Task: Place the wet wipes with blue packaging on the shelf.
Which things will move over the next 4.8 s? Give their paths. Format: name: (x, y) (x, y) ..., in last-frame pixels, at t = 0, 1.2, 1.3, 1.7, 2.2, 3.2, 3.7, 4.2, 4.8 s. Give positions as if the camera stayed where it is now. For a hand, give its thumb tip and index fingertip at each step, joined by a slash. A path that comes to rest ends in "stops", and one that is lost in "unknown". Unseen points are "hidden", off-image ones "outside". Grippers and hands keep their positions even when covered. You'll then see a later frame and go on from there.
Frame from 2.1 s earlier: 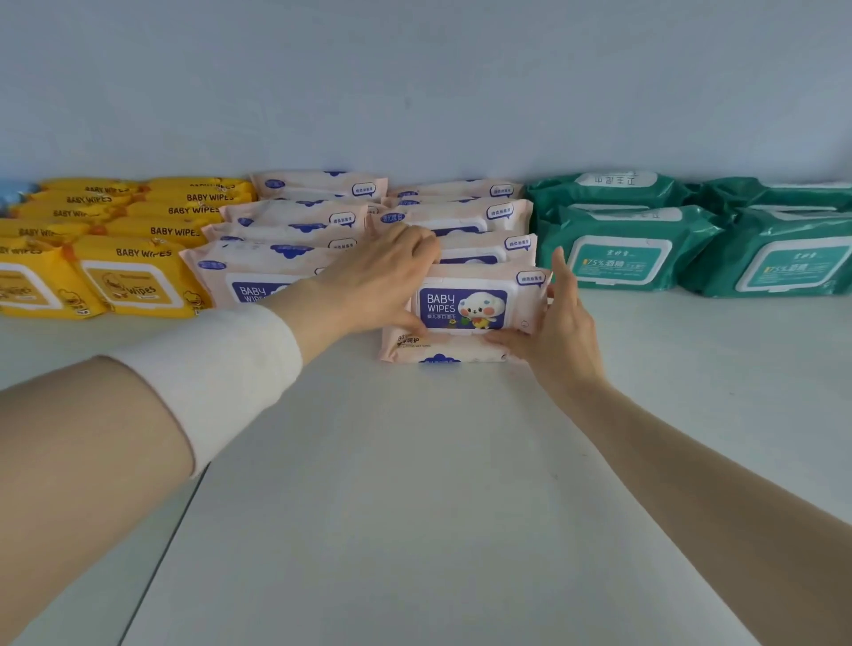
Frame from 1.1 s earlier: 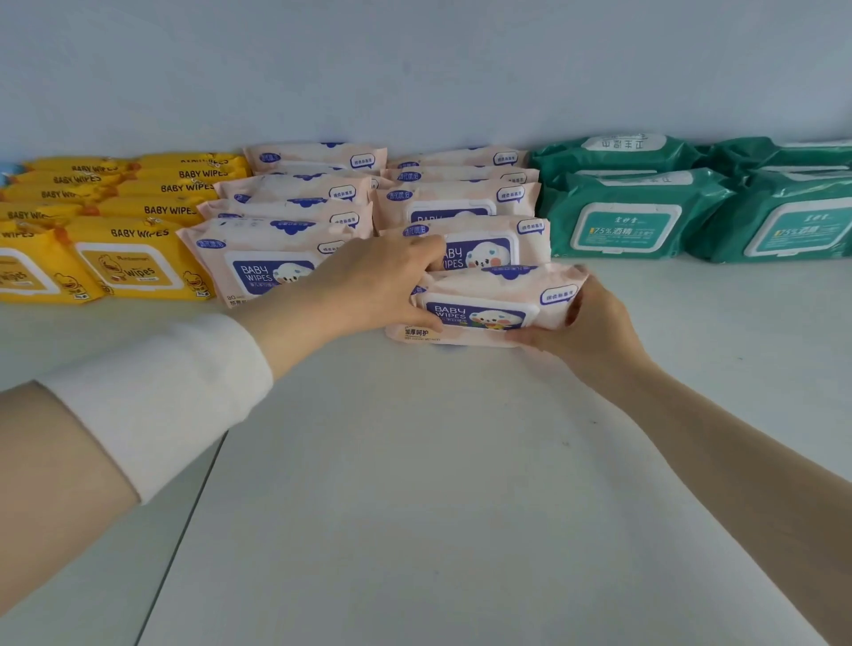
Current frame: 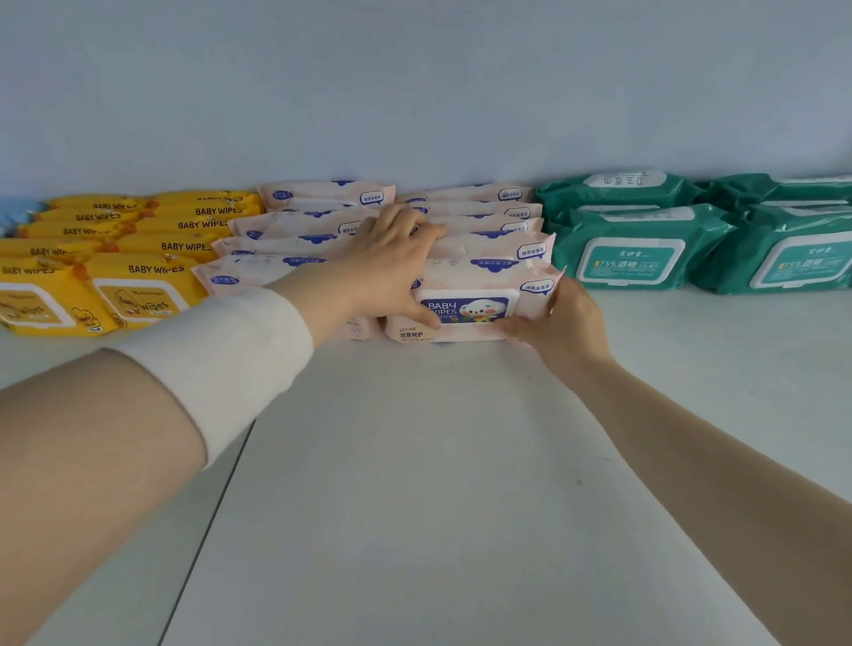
pink baby wipes pack: (469, 302) (460, 299) (462, 300) (503, 286) stops
green wet wipes pack: (635, 249) (635, 249) (635, 249) (635, 249) (620, 250) (620, 247) (610, 245) stops
left hand: (439, 325)/(439, 228) (421, 303)/(419, 244) (454, 299)/(459, 224) (639, 309)/(639, 277) (583, 259)/(584, 182) (636, 242)/(643, 176) (775, 330)/(737, 299) (761, 258)/(765, 179) (752, 256)/(756, 183)
right hand: (492, 318)/(529, 292) (495, 322)/(529, 289) (523, 334)/(554, 282) (735, 357)/(744, 313) (667, 288)/(694, 270) (665, 292)/(697, 293) outside (818, 263)/outside (805, 262)/(848, 244)

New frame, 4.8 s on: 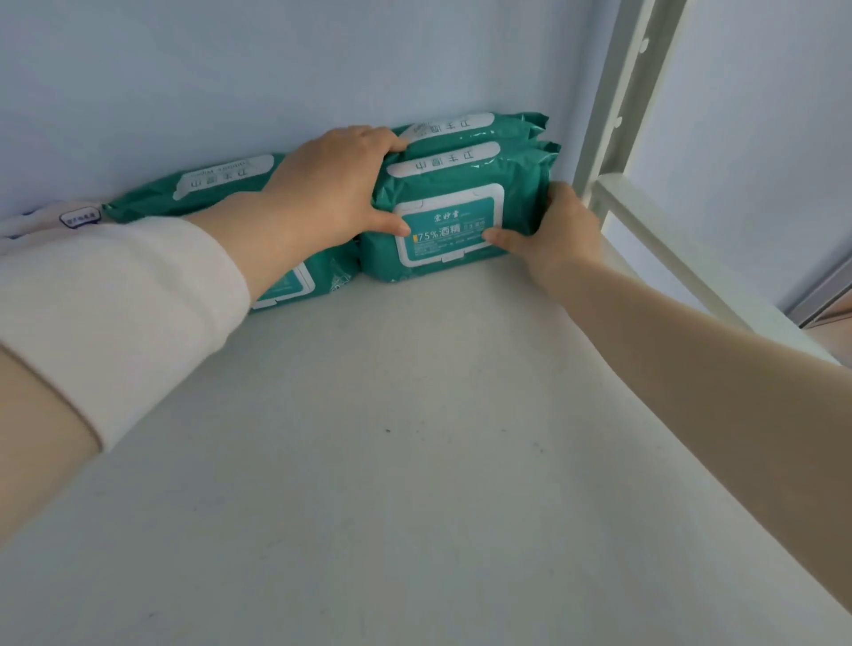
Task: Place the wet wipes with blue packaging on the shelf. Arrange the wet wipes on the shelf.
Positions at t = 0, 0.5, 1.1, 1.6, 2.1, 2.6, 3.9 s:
left hand: (411, 236)/(401, 143) (460, 400)/(445, 331) unknown
right hand: (486, 227)/(533, 194) (552, 430)/(602, 362) unknown

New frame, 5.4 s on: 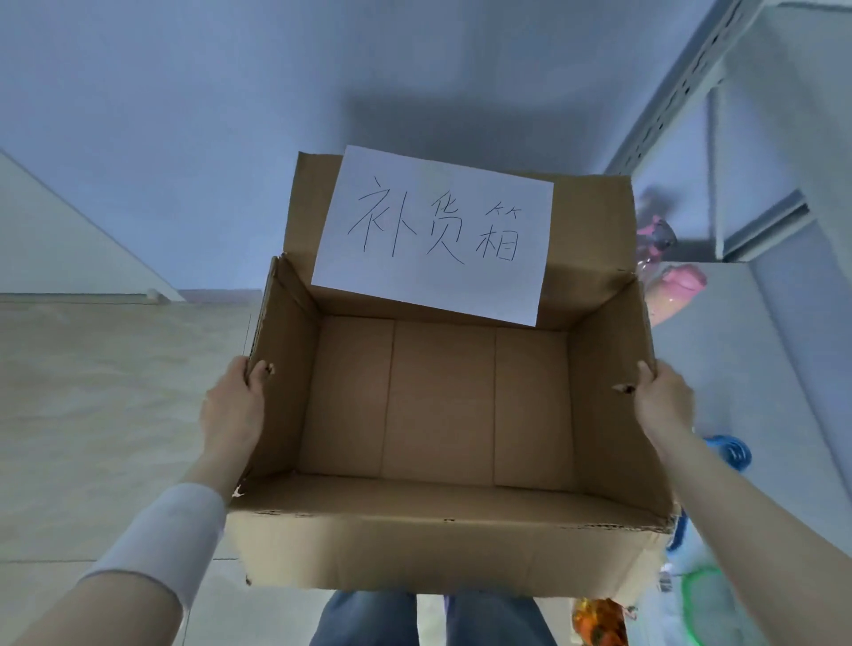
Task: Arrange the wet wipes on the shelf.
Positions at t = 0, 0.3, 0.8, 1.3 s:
open cardboard box with paper label: (446, 400) (457, 363) (449, 345) (447, 341)
left hand: (258, 361)/(256, 380) (290, 353)/(289, 371) (310, 338)/(310, 353) (308, 329)/(305, 343)
right hand: (647, 362)/(639, 376) (619, 317)/(619, 322) (585, 312)/(586, 322) (574, 295)/(578, 304)

